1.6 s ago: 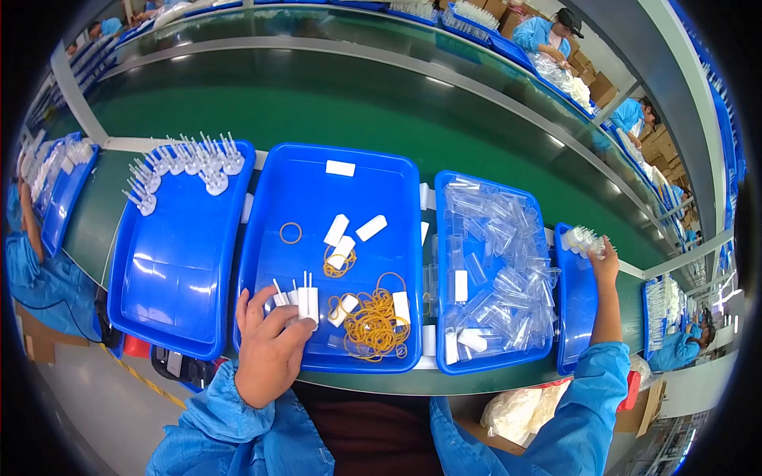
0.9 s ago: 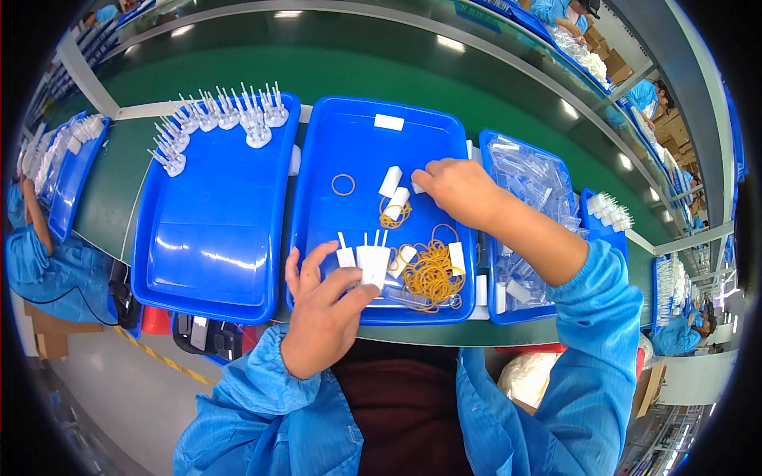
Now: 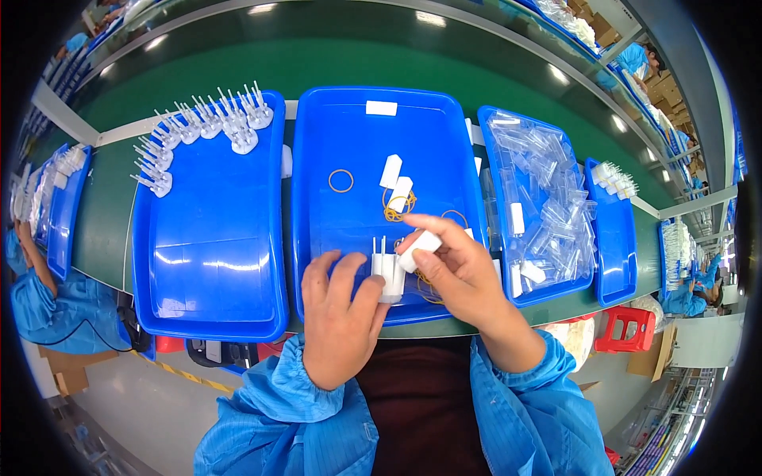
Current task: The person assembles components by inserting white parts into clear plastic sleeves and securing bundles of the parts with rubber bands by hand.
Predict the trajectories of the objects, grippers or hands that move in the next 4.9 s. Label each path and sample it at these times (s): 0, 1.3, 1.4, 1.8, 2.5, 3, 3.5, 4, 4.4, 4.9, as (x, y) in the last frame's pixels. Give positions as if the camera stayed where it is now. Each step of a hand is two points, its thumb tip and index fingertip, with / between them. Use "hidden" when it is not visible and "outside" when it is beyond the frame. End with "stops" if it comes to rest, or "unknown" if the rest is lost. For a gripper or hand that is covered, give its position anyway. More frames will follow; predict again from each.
white pronged holder with white blocks: (386, 275) (407, 285) (412, 290) (419, 300) (420, 308) (421, 304) (421, 301) (422, 312) (422, 299) (403, 285)
white plastic block: (419, 251) (458, 231) (458, 232) (453, 246) (455, 275) (451, 273) (449, 269) (451, 282) (454, 272) (447, 282)
left hand: (382, 308)/(381, 282) (394, 321)/(408, 318) (396, 326)/(410, 324) (402, 334)/(421, 333) (407, 341)/(420, 339) (403, 335)/(416, 335) (405, 326)/(424, 319) (399, 336)/(419, 334) (397, 324)/(413, 320) (384, 296)/(396, 280)
right hand: (416, 257)/(406, 220) (459, 226)/(452, 197) (461, 227)/(450, 197) (460, 238)/(440, 206) (452, 268)/(453, 253) (446, 267)/(450, 254) (443, 260)/(447, 250) (449, 275)/(452, 263) (454, 266)/(460, 255) (445, 280)/(454, 267)

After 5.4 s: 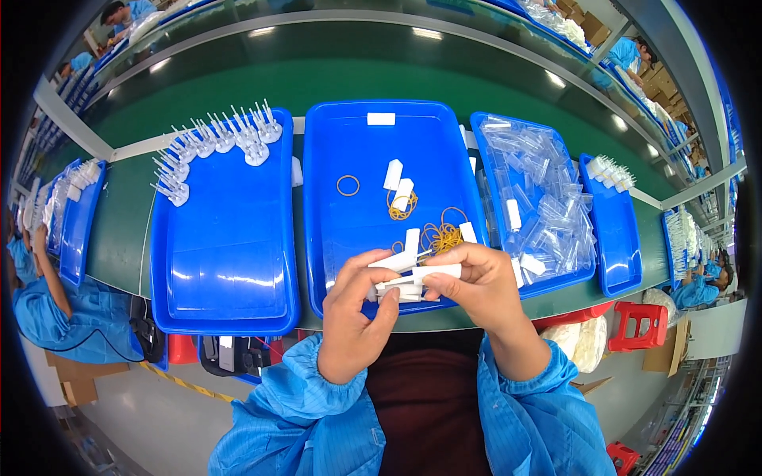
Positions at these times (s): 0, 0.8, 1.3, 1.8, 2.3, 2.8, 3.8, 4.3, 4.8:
white pronged holder with white blocks: (398, 278) (407, 284) (407, 290) (412, 295) (402, 278) (406, 284) (407, 307) (383, 276) (376, 270)
white plastic block: (436, 274) (429, 274) (427, 281) (420, 303) (407, 285) (409, 294) hidden hidden hidden
clear plastic sleeve: hidden hidden hidden hidden hidden hidden hidden (514, 163) (495, 186)
left hand: (395, 292)/(394, 276) (401, 308)/(393, 273) (397, 322)/(386, 281) (400, 326)/(393, 291) (373, 282)/(384, 266) (386, 294)/(398, 271) (423, 330)/(414, 304) (394, 297)/(388, 270) (387, 289)/(385, 264)
right hand: (430, 278)/(427, 266) (436, 277)/(432, 258) (443, 279)/(448, 263) (431, 316)/(441, 294) (430, 298)/(442, 261) (421, 305)/(423, 288) (417, 332)/(420, 311) (515, 172)/(515, 157) (515, 165)/(507, 144)

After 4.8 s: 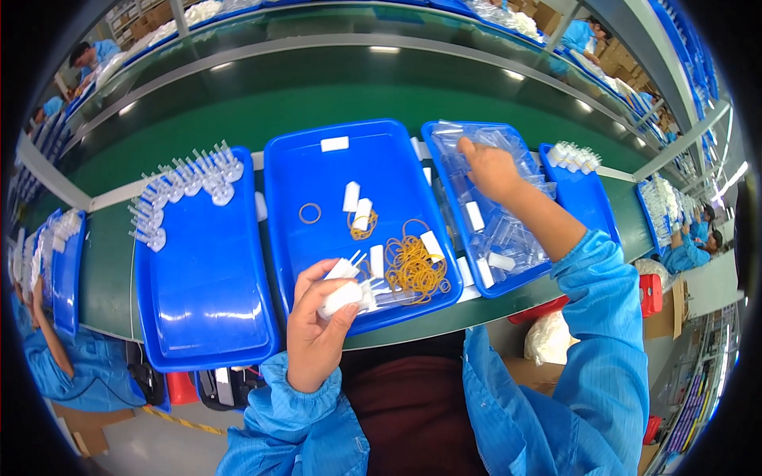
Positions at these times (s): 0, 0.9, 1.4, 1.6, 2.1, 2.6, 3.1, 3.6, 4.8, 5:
white pronged holder with white blocks: (344, 289) (350, 294) (347, 287) (348, 285) (349, 283) (353, 285) (345, 281) (349, 282) (357, 300) (356, 304)
clear plastic sleeve: (454, 191) (390, 274) (388, 276) (387, 276) (388, 277) (390, 275) (384, 275) (384, 279) (367, 307) (362, 317)
left hand: (356, 306)/(352, 283) (367, 310)/(360, 292) (363, 300)/(356, 282) (362, 298)/(355, 280) (360, 292)/(357, 281) (368, 296)/(360, 286) (358, 292)/(350, 279) (356, 288)/(359, 287) (359, 323)/(338, 275) (357, 331)/(329, 287)
right hand: (475, 166)/(463, 148) (396, 269)/(390, 240) (394, 270)/(386, 252) (393, 270)/(389, 254) (391, 275)/(393, 259) (395, 270)/(395, 256) (388, 275)/(389, 260) (392, 280)/(397, 264) (383, 300)/(381, 284) (370, 314)/(369, 301)

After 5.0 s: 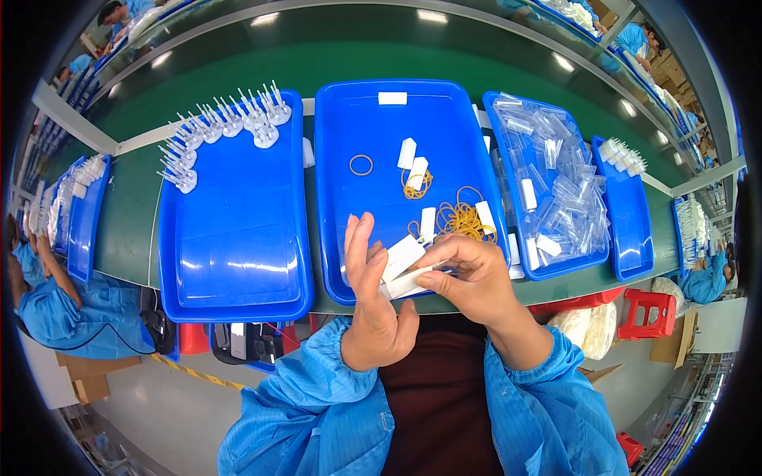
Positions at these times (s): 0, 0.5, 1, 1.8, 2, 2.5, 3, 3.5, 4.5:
white pronged holder with white blocks: (405, 268) (411, 281) (429, 272) (406, 253) (404, 249) (400, 250) (397, 245) stops
clear plastic sleeve: hidden hidden hidden (547, 171) (531, 205) (450, 225) (440, 233) (440, 240) (438, 242)
left hand: (398, 297)/(384, 245) (415, 299)/(406, 269) (432, 292)/(428, 266) (416, 270)/(414, 244) (416, 267)/(414, 242) (411, 268)/(408, 246) (410, 263)/(408, 239) (411, 260)/(407, 239) (407, 257)/(405, 245)
right hand: (418, 280)/(417, 266) (428, 301)/(438, 278) (446, 289)/(453, 275) (538, 181)/(541, 166) (509, 211)/(521, 186) (459, 223)/(453, 186) (450, 230)/(444, 205) (446, 239)/(446, 217) (444, 243)/(444, 224)

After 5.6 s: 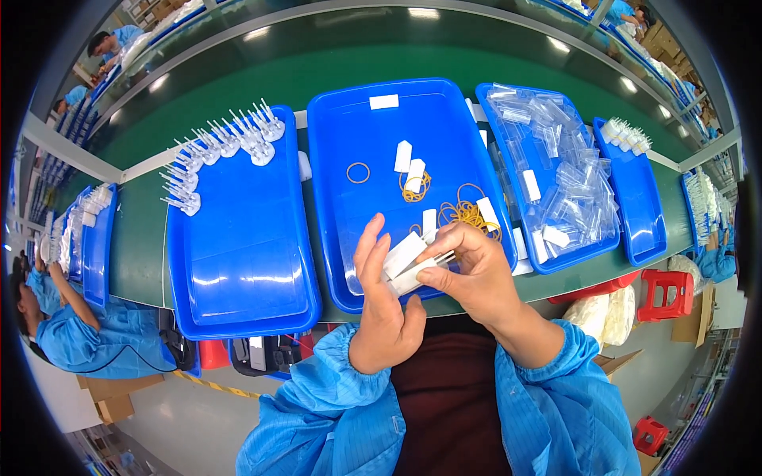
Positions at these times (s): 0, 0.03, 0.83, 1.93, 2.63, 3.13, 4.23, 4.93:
white pronged holder with white blocks: (407, 264) (407, 264) (423, 274) (426, 272) (424, 277) (420, 287) (411, 262) (404, 261)
clear plastic sleeve: (416, 276) (415, 277) (428, 285) (438, 287) hidden hidden hidden hidden
clear plastic sleeve: hidden hidden hidden hidden hidden hidden (502, 219) (447, 241)
left hand: (409, 288)/(391, 234) (409, 290)/(392, 235) (435, 296)/(424, 270) (428, 284)/(428, 259) (435, 291)/(431, 262) (427, 301)/(417, 279) (420, 276)/(420, 258) (419, 274)/(413, 256)
right hand: (420, 274)/(427, 259) (419, 276)/(425, 262) (451, 282)/(438, 268) (457, 287)/(453, 276) (464, 299)/(459, 295) (544, 210)/(544, 207) (498, 222)/(496, 180) (450, 240)/(446, 205)

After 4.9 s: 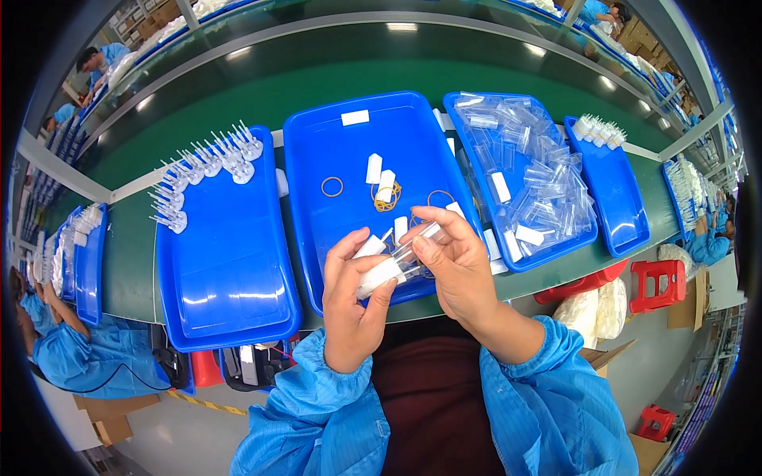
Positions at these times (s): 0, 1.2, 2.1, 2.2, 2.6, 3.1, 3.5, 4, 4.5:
white pronged holder with white blocks: (377, 267) (375, 264) (378, 265) (378, 267) (379, 270) (383, 269) (385, 277) (380, 279) (386, 285)
clear plastic sleeve: (417, 245) (412, 253) (410, 256) (411, 255) (416, 260) (419, 261) (393, 287) hidden hidden
left hand: (393, 279)/(385, 261) (392, 270)/(381, 261) (386, 270)/(380, 268) (390, 273)/(380, 266) (390, 279)/(382, 270) (393, 282)/(384, 263) (391, 303)/(360, 248) (386, 295)/(377, 267) (393, 299)/(390, 283)
right hand: (418, 244)/(414, 211) (417, 249)/(415, 234) (415, 252)/(411, 239) (415, 249)/(411, 237) (422, 253)/(413, 233) (417, 259)/(419, 246) (402, 282)/(400, 269) (398, 313)/(403, 297) (510, 187)/(511, 168)

